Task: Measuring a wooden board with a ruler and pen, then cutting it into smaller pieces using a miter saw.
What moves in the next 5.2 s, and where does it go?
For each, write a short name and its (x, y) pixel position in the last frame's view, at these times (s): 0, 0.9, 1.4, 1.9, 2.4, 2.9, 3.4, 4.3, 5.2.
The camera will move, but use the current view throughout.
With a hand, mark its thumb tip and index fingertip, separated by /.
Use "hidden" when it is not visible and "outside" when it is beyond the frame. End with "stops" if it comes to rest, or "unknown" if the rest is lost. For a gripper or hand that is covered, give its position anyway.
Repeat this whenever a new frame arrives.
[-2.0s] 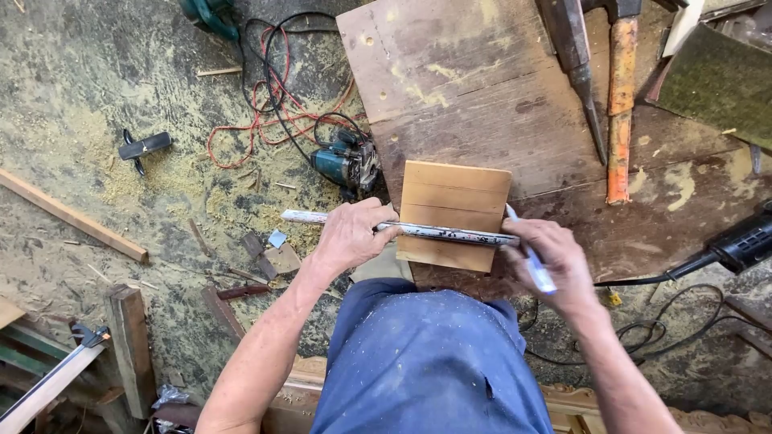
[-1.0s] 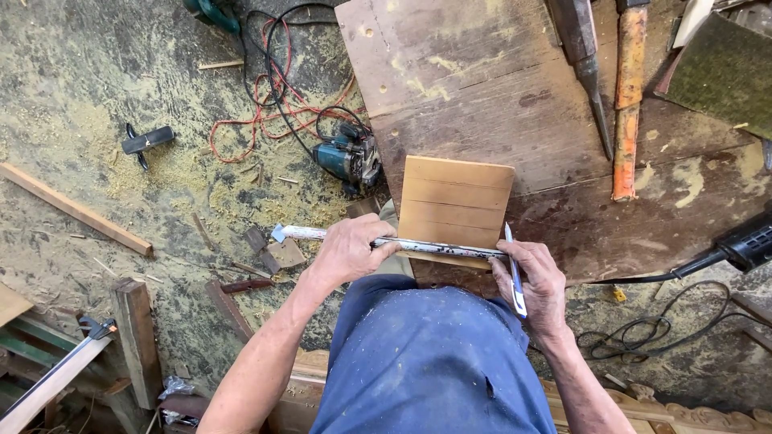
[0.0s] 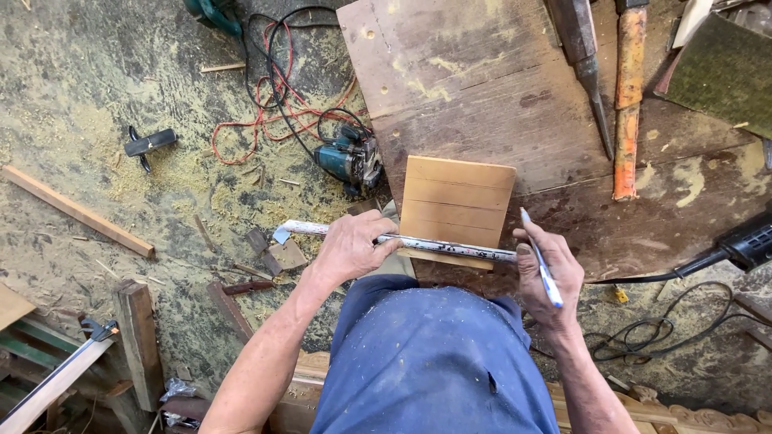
metal ruler: (399, 241) (401, 240) (400, 240) (402, 240) (400, 241) (400, 169) (449, 116) (397, 135) hidden
white and blue pen: (542, 260) (438, 254) (454, 256) (518, 270) (534, 269) (542, 265) (543, 246) hidden hidden
square wooden board: (456, 211) (456, 211) (456, 211) (456, 211) (456, 211) (456, 211) (456, 211) (323, 334) outside
left hand: (401, 242)/(395, 239) (402, 241)/(394, 238) (402, 241)/(394, 238) (402, 242)/(396, 238) (401, 243)/(396, 238) (395, 175)/(388, 172) (461, 123)/(461, 100) (264, 329)/(275, 297) outside
right hand: (521, 243)/(523, 224) (418, 252)/(413, 248) (434, 255)/(427, 250) (492, 263)/(484, 257) (505, 264)/(497, 256) (525, 247)/(523, 237) (542, 240)/(545, 216) (399, 225)/(404, 184) outside

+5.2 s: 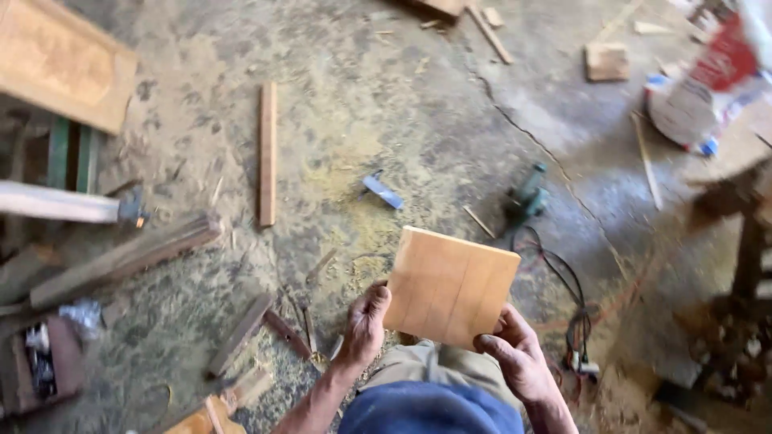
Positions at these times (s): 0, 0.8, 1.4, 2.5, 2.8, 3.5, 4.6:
square wooden board: (450, 289) (223, 32) outside outside outside outside outside
left hand: (384, 291)/(402, 284) (180, 47)/(191, 52) outside outside outside outside outside
right hand: (481, 340)/(477, 315) (237, 4)/(238, 15) outside outside outside outside outside

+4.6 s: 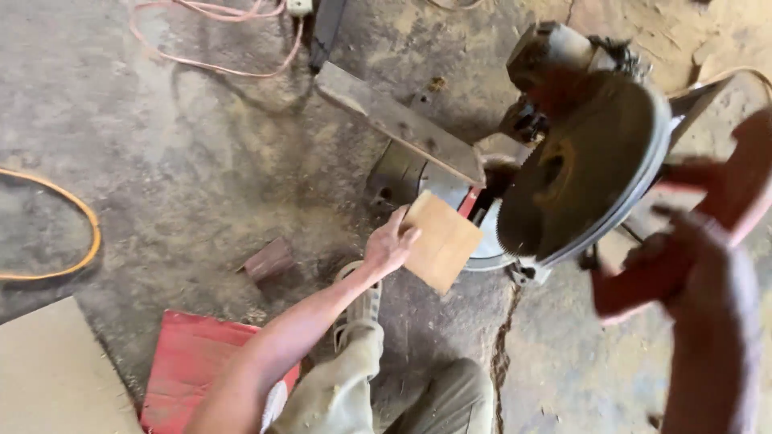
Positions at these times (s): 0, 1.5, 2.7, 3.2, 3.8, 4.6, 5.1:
square wooden board: (438, 241) (457, 208) stops
miter saw head with red handle: (591, 169) (580, 186) (563, 181) (547, 198) (551, 195) (557, 188) (552, 193)
left hand: (416, 228)/(408, 206) (442, 258)/(446, 208) (424, 263)/(447, 201) (425, 248)/(444, 199) (425, 251)/(444, 200) (426, 248)/(446, 199) (423, 245)/(446, 201)
right hand: (671, 217)/(671, 184) (623, 251)/(617, 250) (596, 253)/(591, 264) (564, 275)/(570, 273) (571, 271)/(578, 268) (579, 243)/(599, 203) (576, 267)/(590, 266)

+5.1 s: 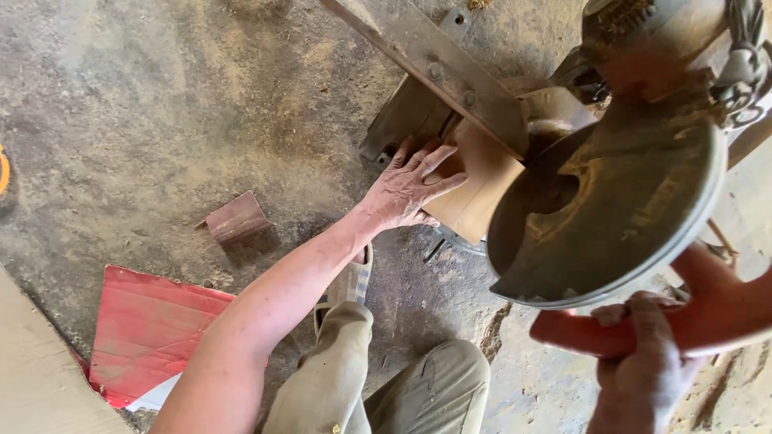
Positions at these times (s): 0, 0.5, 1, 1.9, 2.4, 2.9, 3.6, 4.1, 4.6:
miter saw head with red handle: (615, 193) (604, 197) (597, 196) (589, 196) (586, 195) (581, 197) (569, 193) (574, 193) (577, 191)
left hand: (428, 222)/(468, 175) (426, 220)/(467, 176) (421, 216)/(468, 175) (422, 212)/(467, 176) (424, 210)/(466, 176) (430, 223)/(467, 175) (436, 222)/(459, 181) (441, 198)/(453, 187) (450, 214)/(456, 190)
right hand: (632, 300)/(652, 302) (618, 299)/(633, 302) (611, 298)/(634, 301) (598, 298)/(619, 300) (593, 297)/(606, 304) (586, 294)/(597, 299) (568, 289)/(581, 294) (575, 291)/(584, 298) (586, 293)/(598, 299)

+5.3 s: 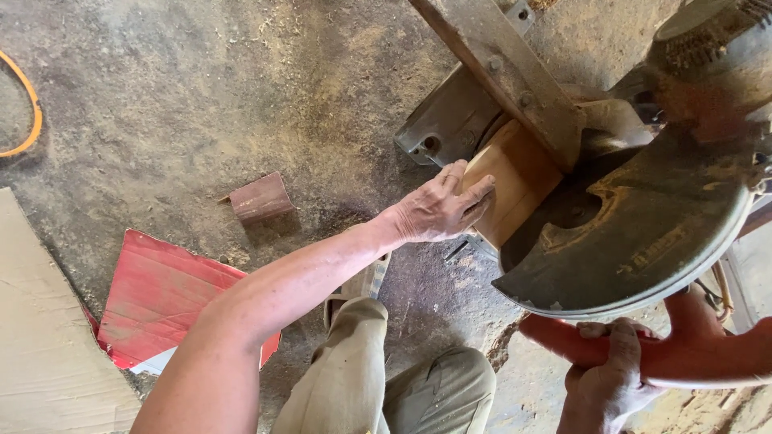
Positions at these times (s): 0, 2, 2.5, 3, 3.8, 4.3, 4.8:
miter saw head with red handle: (631, 221) (765, 205) (757, 203) (751, 202) (704, 223) (701, 223) (706, 226)
left hand: (477, 208)/(492, 196) (497, 319)/(485, 330) (461, 226)/(466, 167) (464, 227)/(494, 187) (461, 226)/(489, 191) stops

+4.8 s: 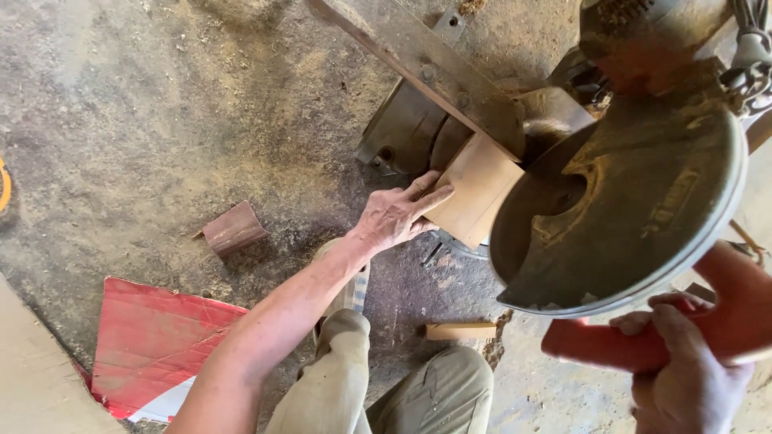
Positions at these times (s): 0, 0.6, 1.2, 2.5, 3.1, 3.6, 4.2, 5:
miter saw head with red handle: (625, 197) (622, 198) (604, 197) (579, 196) (574, 197) (570, 196) (569, 196) (557, 192)
left hand: (435, 228)/(451, 189) (433, 227)/(450, 189) (436, 226)/(453, 189) (432, 215)/(451, 185) (430, 217)/(451, 185) (433, 220)/(451, 185) (431, 220)/(451, 186) (435, 209)/(455, 186)
right hand: (655, 307)/(678, 285) (643, 310)/(692, 243) (621, 304)/(647, 305) (606, 305)/(636, 294) (598, 304)/(614, 309) (595, 307)/(616, 302) (589, 303)/(611, 301) (571, 300)/(593, 300)

